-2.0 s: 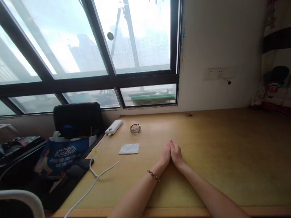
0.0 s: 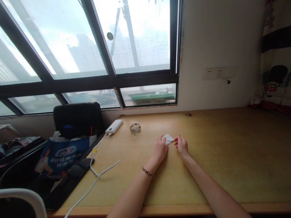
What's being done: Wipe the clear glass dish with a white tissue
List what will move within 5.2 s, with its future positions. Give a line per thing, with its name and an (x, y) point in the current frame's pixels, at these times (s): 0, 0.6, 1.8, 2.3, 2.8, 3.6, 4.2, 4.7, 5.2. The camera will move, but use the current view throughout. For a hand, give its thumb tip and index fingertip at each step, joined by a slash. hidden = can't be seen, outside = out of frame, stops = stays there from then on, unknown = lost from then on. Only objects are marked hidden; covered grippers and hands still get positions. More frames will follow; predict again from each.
white tissue: (168, 139) (169, 140) (168, 140) (165, 149) (178, 134) (176, 136) (172, 144) (171, 148) (174, 143)
clear glass dish: (135, 128) (135, 128) (135, 128) (135, 128) (153, 128) (173, 136) (168, 139) (166, 141) (169, 139)
left hand: (167, 144)/(167, 139) (165, 137)/(166, 137) (160, 135)/(160, 136) (140, 132)/(138, 127) (156, 134)/(156, 131) (171, 147)/(176, 143) (168, 141)/(168, 134) (159, 135)/(168, 139) (170, 141)/(169, 136)
right hand: (178, 134)/(175, 140) (173, 137)/(174, 139) (173, 139)/(173, 138) (170, 143)/(169, 144) (182, 133)/(180, 133) (174, 137)/(172, 138) (174, 136)/(171, 140) (170, 139)/(169, 141) (176, 136)/(172, 142)

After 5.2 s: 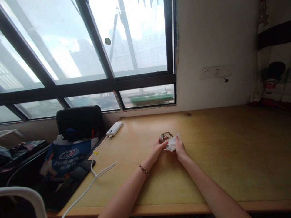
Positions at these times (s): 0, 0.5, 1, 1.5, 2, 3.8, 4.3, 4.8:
white tissue: (171, 144) (170, 143) (171, 141) (170, 140) (167, 143) hidden (170, 147) (169, 149)
clear glass dish: (166, 139) (167, 140) (166, 140) (163, 144) (162, 144) (170, 140) (165, 145) (166, 144)
left hand: (168, 141)/(168, 136) (169, 143)/(168, 137) (169, 144)/(167, 136) (162, 142)/(166, 142) (162, 139)/(163, 139) (170, 144)/(170, 141) (164, 143)/(166, 146) unknown
right hand: (175, 136)/(171, 142) (172, 137)/(169, 144) (168, 142)/(167, 143) (171, 141)/(168, 140) (167, 142)/(165, 142) unknown

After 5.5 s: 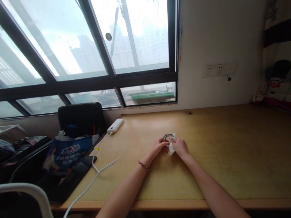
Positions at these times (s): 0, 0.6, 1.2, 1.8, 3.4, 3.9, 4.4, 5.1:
white tissue: (172, 146) (171, 146) (172, 136) (175, 142) (169, 139) (164, 135) (165, 137) (170, 139)
clear glass dish: (168, 141) (167, 143) (171, 141) (171, 137) (170, 143) (168, 140) (174, 142) (177, 139)
left hand: (169, 143)/(170, 142) (166, 140)/(168, 145) (170, 142)/(168, 135) (170, 141)/(167, 137) (168, 136)/(172, 139) (162, 135)/(166, 136) (168, 142)/(169, 136) (170, 145)/(173, 139)
right hand: (171, 139)/(173, 143) (170, 138)/(172, 142) (176, 138)/(175, 136) (175, 136)/(175, 140) (171, 137)/(167, 137) (173, 134)/(169, 135) (178, 135)/(179, 140) (182, 136)/(183, 139)

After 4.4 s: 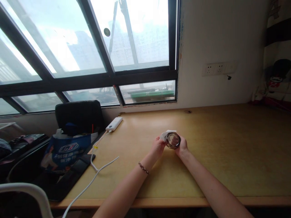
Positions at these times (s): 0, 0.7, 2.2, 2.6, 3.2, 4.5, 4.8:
white tissue: (165, 136) (170, 138) (166, 135) (168, 138) (169, 143) (175, 140) (166, 133)
left hand: (167, 140)/(168, 134) (169, 144)/(172, 137) (166, 137)/(166, 131) (167, 137)/(169, 133) (168, 139)/(171, 140) (172, 145)/(179, 139) (164, 137)/(169, 133)
right hand: (177, 133)/(178, 138) (181, 134)/(182, 137) (176, 134)/(178, 138) (175, 135)/(176, 138) (181, 133)/(180, 135) (173, 136)/(172, 136) (172, 136)/(170, 135)

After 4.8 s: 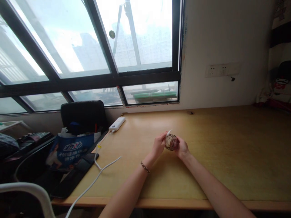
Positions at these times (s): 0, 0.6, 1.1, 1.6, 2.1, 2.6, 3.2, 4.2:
white tissue: (169, 134) (174, 137) (176, 135) (175, 137) (173, 144) (167, 145) (162, 140) (170, 136)
clear glass dish: (171, 142) (175, 141) (179, 136) (176, 139) (178, 135) (171, 136) (168, 136) hidden
left hand: (167, 138)/(171, 133) (170, 142)/(176, 137) (169, 141)/(175, 136) (172, 144)/(178, 137) (173, 141)/(174, 136) (167, 136)/(170, 136) (163, 134)/(166, 133) (167, 141)/(174, 137)
right hand: (175, 136)/(173, 136) (177, 136)/(174, 134) (184, 135)/(183, 135) (179, 134)/(177, 134) (180, 132)/(179, 136) (168, 140)/(169, 135) (173, 133)/(172, 135) unknown

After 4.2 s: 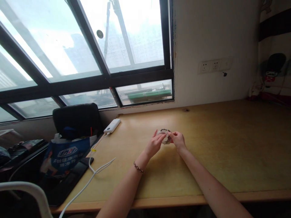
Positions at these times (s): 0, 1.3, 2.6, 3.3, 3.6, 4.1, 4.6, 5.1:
white tissue: (164, 136) (163, 137) (164, 135) (169, 138) (161, 134) (162, 136) (164, 143) (165, 146)
clear glass dish: hidden (168, 137) (170, 136) (171, 137) (169, 138) (173, 134) (169, 134) (170, 135)
left hand: (161, 140)/(168, 136) (174, 147)/(172, 137) (171, 143)/(171, 137) (170, 148)/(174, 136) (164, 144)/(169, 134) (164, 142)/(166, 131) (163, 137)/(165, 133) (165, 137)/(169, 137)

